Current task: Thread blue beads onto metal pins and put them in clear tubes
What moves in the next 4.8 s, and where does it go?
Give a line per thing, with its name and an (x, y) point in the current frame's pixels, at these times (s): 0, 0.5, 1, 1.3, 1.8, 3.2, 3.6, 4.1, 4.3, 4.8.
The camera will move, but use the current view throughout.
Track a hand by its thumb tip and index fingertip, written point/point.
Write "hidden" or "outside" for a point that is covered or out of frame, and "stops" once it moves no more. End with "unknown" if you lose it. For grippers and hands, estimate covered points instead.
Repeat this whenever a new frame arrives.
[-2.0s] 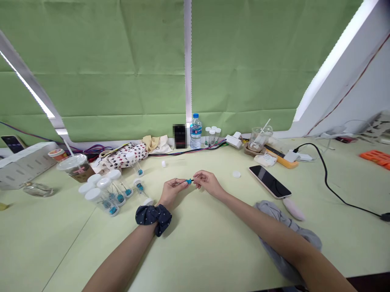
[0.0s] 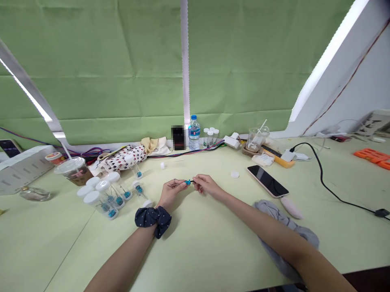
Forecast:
right hand: (194, 177)/(196, 185) (194, 178)/(193, 177) (193, 182)/(193, 179) (194, 179)/(194, 190) (195, 180)/(192, 183) (193, 183)/(190, 184) (193, 184)/(189, 181) (194, 183)/(189, 179) (193, 185)/(189, 187) (194, 184)/(189, 183)

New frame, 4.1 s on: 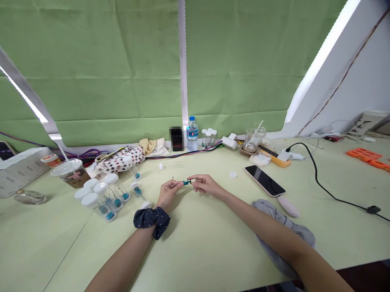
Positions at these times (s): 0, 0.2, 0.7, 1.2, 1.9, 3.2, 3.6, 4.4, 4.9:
metal pin with blue bead: (185, 182) (185, 182) (184, 181) (184, 181) (187, 184) (198, 180) (202, 178) stops
clear plastic tube: (161, 165) (161, 165) (161, 165) (161, 165) (161, 165) hidden hidden (186, 183) (190, 184)
left hand: (183, 184)/(181, 185) (182, 184)/(181, 185) (182, 183)/(180, 185) (182, 184)/(181, 185) (185, 185)/(183, 187) (173, 171)/(173, 160) (175, 172)/(174, 169) (187, 191)/(186, 187) (188, 191)/(187, 186)
right hand: (192, 183)/(187, 180) (191, 186)/(188, 187) (192, 185)/(188, 184) (192, 184)/(187, 182) (191, 184)/(192, 185) (198, 181)/(196, 180) (202, 180)/(201, 179) (201, 172)/(199, 170) (200, 171)/(200, 174)

